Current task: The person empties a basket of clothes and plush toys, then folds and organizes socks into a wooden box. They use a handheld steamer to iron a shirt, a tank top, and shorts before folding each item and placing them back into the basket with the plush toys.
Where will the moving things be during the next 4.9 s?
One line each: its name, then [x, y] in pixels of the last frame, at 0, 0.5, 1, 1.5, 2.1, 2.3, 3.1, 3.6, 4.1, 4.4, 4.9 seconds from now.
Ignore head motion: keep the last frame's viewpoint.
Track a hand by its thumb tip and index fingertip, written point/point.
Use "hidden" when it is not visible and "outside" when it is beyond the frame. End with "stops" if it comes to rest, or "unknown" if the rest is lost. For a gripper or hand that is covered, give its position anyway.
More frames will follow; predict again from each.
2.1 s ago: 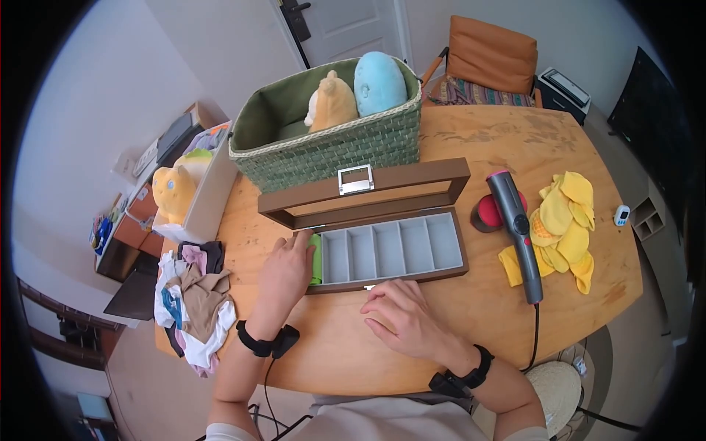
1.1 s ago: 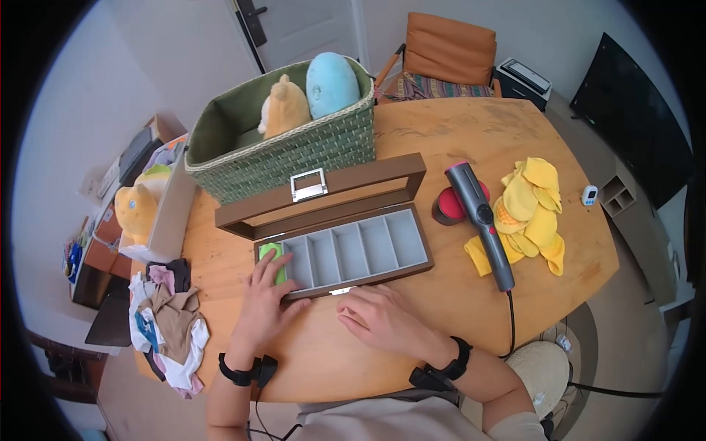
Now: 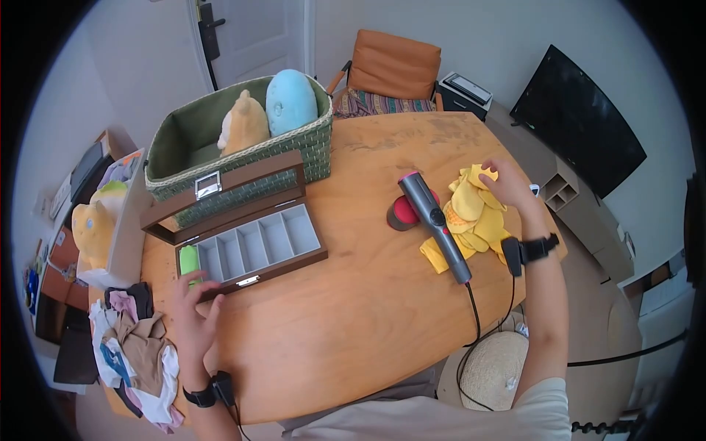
yellow NEOBIO sock: [481, 176] [491, 155] [466, 233] [321, 336] [313, 335] [295, 335] [346, 361] stops
yellow NEOBIO sock: hidden [480, 157] [429, 169] [370, 264] [361, 279] [392, 282] [380, 276] [280, 327] [289, 327] [258, 321] [258, 321]
left hand: [217, 301]/[215, 291] [245, 312]/[244, 309] [258, 328]/[259, 322] [278, 354]/[279, 329] [272, 332]/[275, 329] [243, 317]/[252, 316] [268, 335]/[263, 329] [283, 331]/[281, 327] [256, 313]/[256, 326] [251, 305]/[250, 301] [257, 316]/[252, 314]
right hand: [480, 180]/[481, 169] [493, 166]/[490, 156] [462, 160]/[438, 171] [361, 256]/[350, 258] [344, 298]/[345, 267] [342, 356]/[350, 334] [365, 288]/[365, 272] [311, 328]/[314, 303] [360, 322]/[354, 311] [395, 259]/[402, 243] [442, 253]/[450, 233]

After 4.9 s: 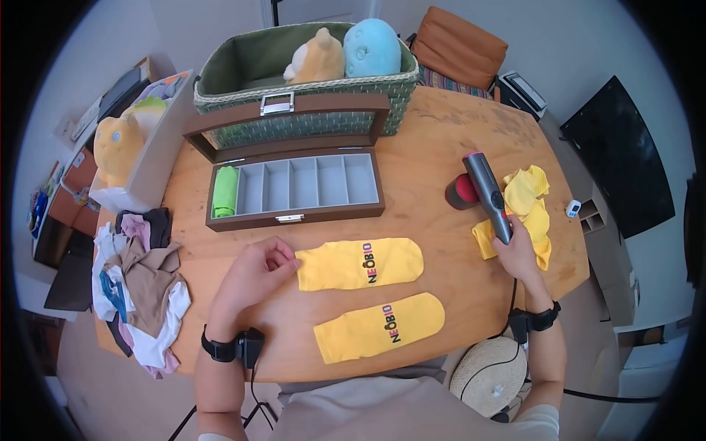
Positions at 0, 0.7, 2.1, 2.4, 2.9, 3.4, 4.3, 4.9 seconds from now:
yellow NEOBIO sock: [379, 327] [379, 327] [379, 327] [379, 327] [379, 327] [379, 327] [379, 327] [363, 321]
gray and pink handheld steamer: [487, 193] [358, 261] [370, 264] [395, 266] [443, 255] [403, 256] [346, 268] [453, 313]
left hand: [296, 262]/[289, 259] [272, 263]/[265, 264] [299, 282]/[286, 279] [298, 281]/[285, 279] [295, 279]/[285, 277] [281, 264]/[275, 268] [263, 286]/[256, 289] [305, 318]/[296, 312]
right hand: [492, 238]/[502, 221] [420, 292]/[409, 265] [419, 298]/[414, 272] [449, 296]/[442, 271] [489, 291]/[484, 271] [456, 292]/[451, 270] [409, 292]/[400, 268] [502, 329]/[498, 311]

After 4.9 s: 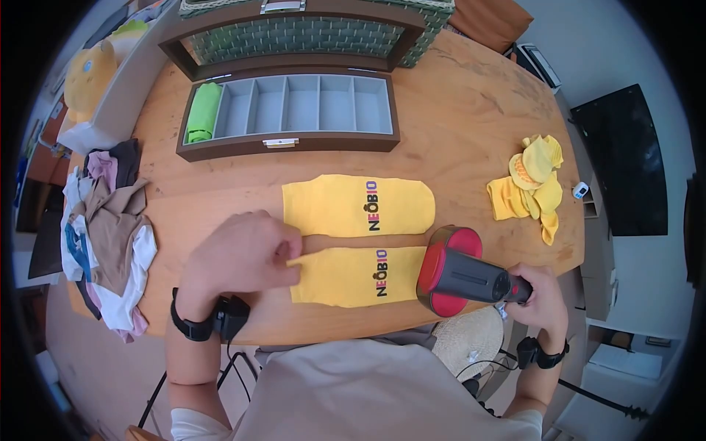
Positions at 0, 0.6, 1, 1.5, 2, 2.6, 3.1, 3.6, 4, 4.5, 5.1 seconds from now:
yellow NEOBIO sock: [362, 276] [366, 272] [366, 272] [366, 272] [366, 272] [366, 272] [366, 272] [366, 272] [366, 272] [368, 272] [372, 202]
gray and pink handheld steamer: [466, 277] [398, 279] [315, 287] [494, 150] [507, 114] [507, 121] stops
left hand: [293, 269]/[282, 261] [256, 235]/[246, 242] [246, 212]/[234, 232] [248, 217]/[237, 226] [255, 223]/[248, 229] [255, 225]/[249, 230] [279, 239]/[285, 206] [282, 235]/[288, 210] [279, 212]/[275, 200] [289, 276]/[277, 260] [285, 211]/[278, 209]
right hand: [511, 301]/[510, 281] [456, 303]/[452, 280] [387, 303]/[379, 277] [498, 223]/[504, 206] [510, 157]/[514, 154] [487, 195]/[498, 160] [432, 232]/[425, 199] [436, 216]/[435, 204] [442, 188]/[445, 177] [425, 266]/[437, 250] [434, 185]/[438, 182]

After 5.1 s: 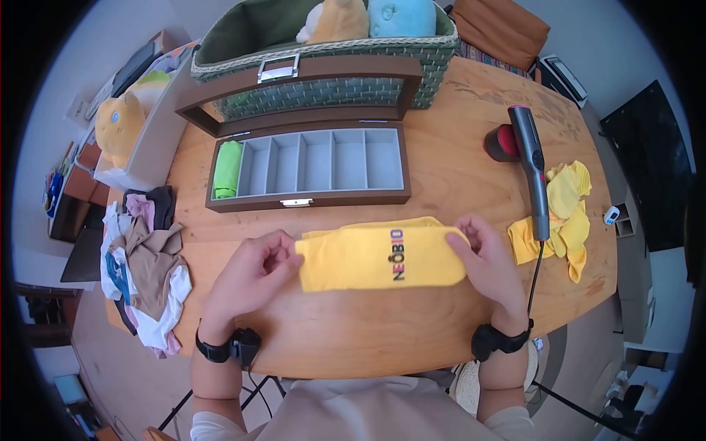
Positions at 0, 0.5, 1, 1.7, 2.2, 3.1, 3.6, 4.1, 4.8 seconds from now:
yellow NEOBIO sock: [382, 258] [382, 255] [377, 269] [377, 294] [375, 293] [365, 286] [379, 261] [373, 266] [360, 269]
yellow NEOBIO sock: [377, 224] [378, 232] [374, 258] [379, 286] [381, 286] [368, 281] [387, 266] [385, 263] [376, 257]
left hand: [301, 267]/[296, 263] [312, 269]/[303, 246] [310, 277]/[304, 263] [325, 325]/[325, 311] [361, 289]/[362, 273] [352, 264]/[354, 258] [339, 335]/[341, 324] [352, 331]/[351, 313] [347, 321]/[347, 308]
right hand: [444, 238]/[449, 234] [448, 238]/[458, 231] [437, 250]/[447, 241] [424, 249]/[432, 234] [411, 274]/[422, 237] [395, 270]/[390, 237] [407, 339]/[403, 324] [399, 327]/[390, 309] [385, 309]/[373, 291]

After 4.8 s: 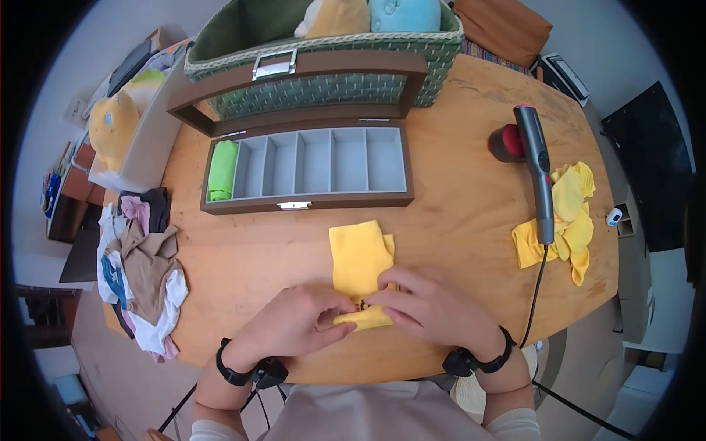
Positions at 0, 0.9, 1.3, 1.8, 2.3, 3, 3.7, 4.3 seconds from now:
yellow NEOBIO sock: [361, 273] [362, 272] [367, 281] [371, 286] [375, 276] [353, 298] [252, 162] [251, 166]
yellow NEOBIO sock: [377, 262] [377, 264] [373, 281] [373, 290] [375, 276] [353, 298] [252, 162] [251, 166]
left hand: [347, 329]/[347, 315] [342, 312]/[345, 292] [348, 313]/[350, 292] [343, 303]/[343, 285] [348, 300]/[342, 298] [357, 318]/[338, 295] [256, 167]/[240, 147] [227, 174]/[237, 145]
right hand: [387, 317]/[374, 298] [382, 314]/[372, 291] [381, 304]/[381, 288] [389, 316]/[384, 290] [385, 297]/[388, 267] [376, 315]/[383, 306] [379, 310]/[387, 305] [376, 315]/[382, 309]

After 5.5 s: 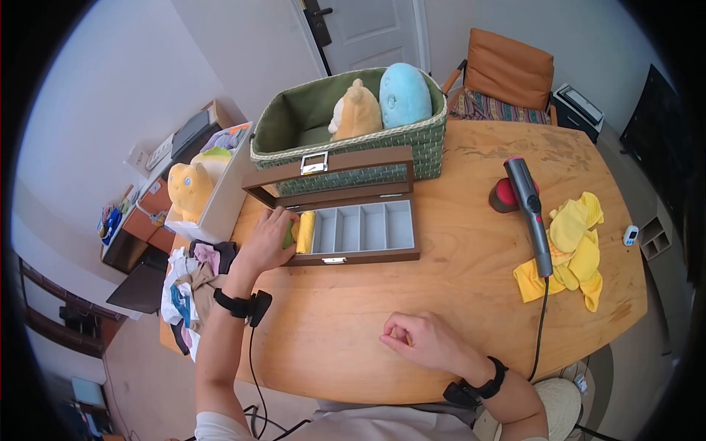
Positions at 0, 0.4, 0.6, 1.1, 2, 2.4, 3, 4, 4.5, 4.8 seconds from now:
bunch of yellow socks: [569, 225] [569, 225] [569, 225] [569, 225] [569, 225] [569, 225] [569, 223] [569, 217] [567, 196] [583, 177]
left hand: [293, 243]/[294, 228] [292, 246]/[296, 229] [291, 241]/[295, 227] [302, 237]/[306, 222] [335, 288]/[336, 287] [327, 283]/[333, 267] [336, 300]/[341, 294] [336, 303]/[341, 295] unknown
right hand: [385, 339]/[391, 336] [385, 341]/[391, 338] [385, 341]/[392, 338] [384, 344]/[391, 340] [388, 340]/[390, 335] [391, 331]/[392, 323] [573, 218]/[586, 221] [569, 208]/[569, 205] [562, 196]/[567, 186] [591, 166]/[573, 158]

